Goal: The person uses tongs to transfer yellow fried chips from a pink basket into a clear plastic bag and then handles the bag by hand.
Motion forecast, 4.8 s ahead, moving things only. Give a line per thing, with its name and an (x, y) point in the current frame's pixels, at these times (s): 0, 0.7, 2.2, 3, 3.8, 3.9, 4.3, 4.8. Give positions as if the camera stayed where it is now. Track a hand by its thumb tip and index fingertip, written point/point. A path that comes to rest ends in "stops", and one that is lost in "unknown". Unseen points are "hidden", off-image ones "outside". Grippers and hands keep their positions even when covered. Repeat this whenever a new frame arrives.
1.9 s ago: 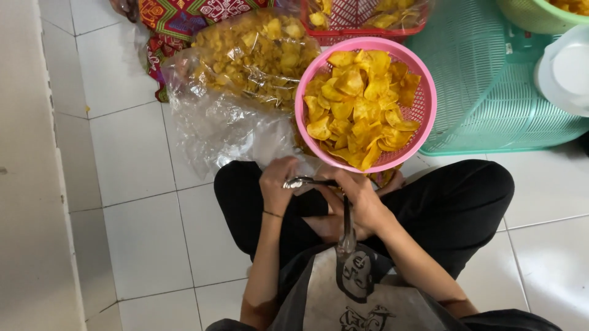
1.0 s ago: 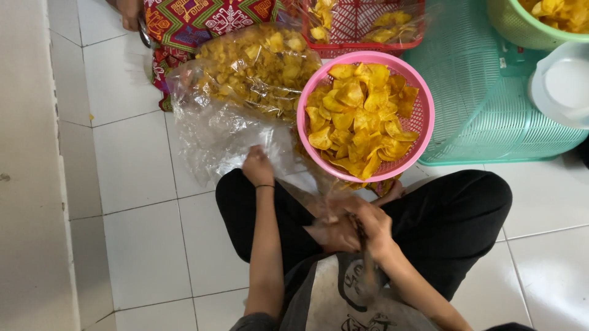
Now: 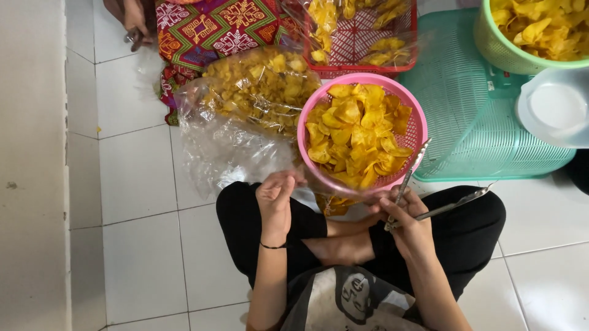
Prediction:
metal tongs: (425, 198) (424, 193) (414, 191) (420, 189) (419, 191) (419, 190) (399, 193) (370, 189)
small clear plastic bag: (336, 187) (357, 196) (355, 201) (358, 203) (358, 204) (358, 204) (355, 205) (346, 207)
left hand: (292, 176)/(294, 171) (351, 194)/(350, 185) (358, 185)/(352, 185) (362, 196)/(362, 184) (355, 197)/(359, 186) (354, 200)/(356, 189) (358, 209)/(358, 199) (350, 219)/(355, 189)
right hand: (383, 199)/(392, 196) (368, 185)/(384, 178) (362, 192)/(379, 180) (369, 189)/(385, 174) (360, 194)/(384, 173) (365, 195)/(385, 176) (364, 199)/(371, 181) (355, 212)/(359, 191)

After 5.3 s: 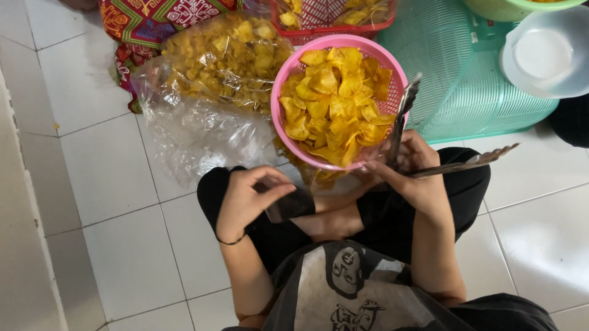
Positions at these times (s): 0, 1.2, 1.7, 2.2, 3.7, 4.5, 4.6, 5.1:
metal tongs: (419, 158) (368, 217) (350, 217) (361, 178) (340, 210) (372, 175) (373, 175) (348, 215)
small clear plastic bag: (313, 188) (322, 166) (315, 177) (309, 167) (276, 134) (324, 182) (324, 182) (319, 163)
left hand: (295, 190)/(288, 183) (285, 159)/(285, 133) (309, 163)/(288, 133) (299, 171)/(284, 129) (311, 156)/(297, 125) (307, 158)/(306, 130) (306, 158)/(305, 131) (300, 169)/(301, 126)
right hand: (370, 164)/(386, 149) (344, 160)/(358, 167) (323, 188)/(332, 176) (322, 170)/(340, 162) (330, 175)/(331, 173) (335, 183)/(348, 169) (336, 184)/(347, 172) (321, 186)/(325, 175)

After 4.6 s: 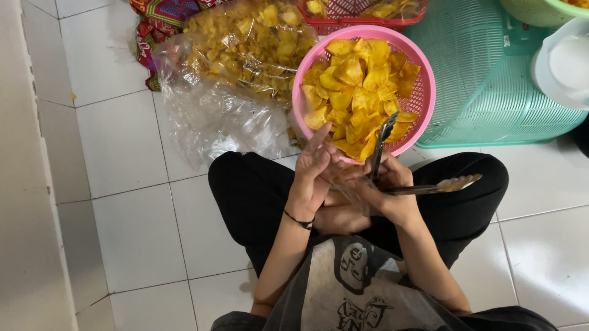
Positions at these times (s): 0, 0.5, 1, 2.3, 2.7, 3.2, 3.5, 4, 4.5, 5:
metal tongs: (394, 177) (368, 215) (375, 214) (411, 107) (403, 97) (427, 97) (417, 153) (394, 173) (380, 175) (372, 177)
small clear plastic bag: (342, 179) (341, 160) (334, 174) (292, 167) (289, 168) (290, 168) (298, 160) (303, 161) stops
small bunch of yellow chips: hidden hidden hidden hidden hidden (374, 106) (356, 147) (336, 156) (328, 158) (321, 162)
left hand: (327, 153)/(326, 125) (321, 163)/(323, 120) (328, 152)/(319, 129) (269, 148)/(260, 127) (267, 149)/(258, 127) (269, 147)/(259, 128) (274, 140)/(264, 121) (278, 138)/(264, 121) (282, 138)/(270, 121) (280, 139)/(270, 122)
right hand: (355, 183)/(367, 171) (342, 183)/(346, 172) (347, 181)/(356, 171) (420, 121)/(431, 94) (404, 113)/(416, 75) (435, 109)/(446, 81) (412, 170)/(429, 140) (391, 181)/(411, 162) (379, 180)/(398, 166) (375, 184)/(392, 170)

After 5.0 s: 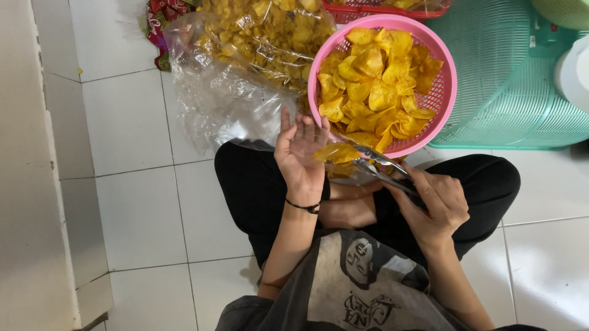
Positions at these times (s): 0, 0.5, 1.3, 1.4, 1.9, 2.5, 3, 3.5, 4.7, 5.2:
metal tongs: (388, 172) (382, 169) (405, 179) (416, 186) (398, 177) (396, 181) (418, 170) (394, 180) (411, 178) (427, 144)
small clear plastic bag: (318, 151) (324, 152) (328, 153) (327, 154) (330, 155) (334, 156) (338, 149) (334, 151) (353, 166) (369, 171)
small bunch of yellow chips: (336, 153) (331, 149) (319, 145) (317, 144) (322, 147) (330, 149) (350, 147) (332, 144) (338, 156) (349, 158)
left hand: (295, 127)/(285, 109) (305, 125)/(296, 103) (303, 128)/(299, 110) (300, 128)/(297, 112) (305, 130)/(303, 117) (308, 131)/(311, 117) (286, 131)/(302, 132) (292, 127)/(309, 136) (312, 132)/(315, 130) (301, 138)/(310, 141)
right hand: (390, 179)/(410, 166) (392, 178)/(407, 166) (409, 194)/(429, 167) (421, 204)/(444, 174) (408, 183)/(422, 167) (411, 179)/(420, 172) (439, 169)/(453, 163) (421, 179)/(428, 172) (371, 162)/(376, 149) (400, 164)/(413, 135)

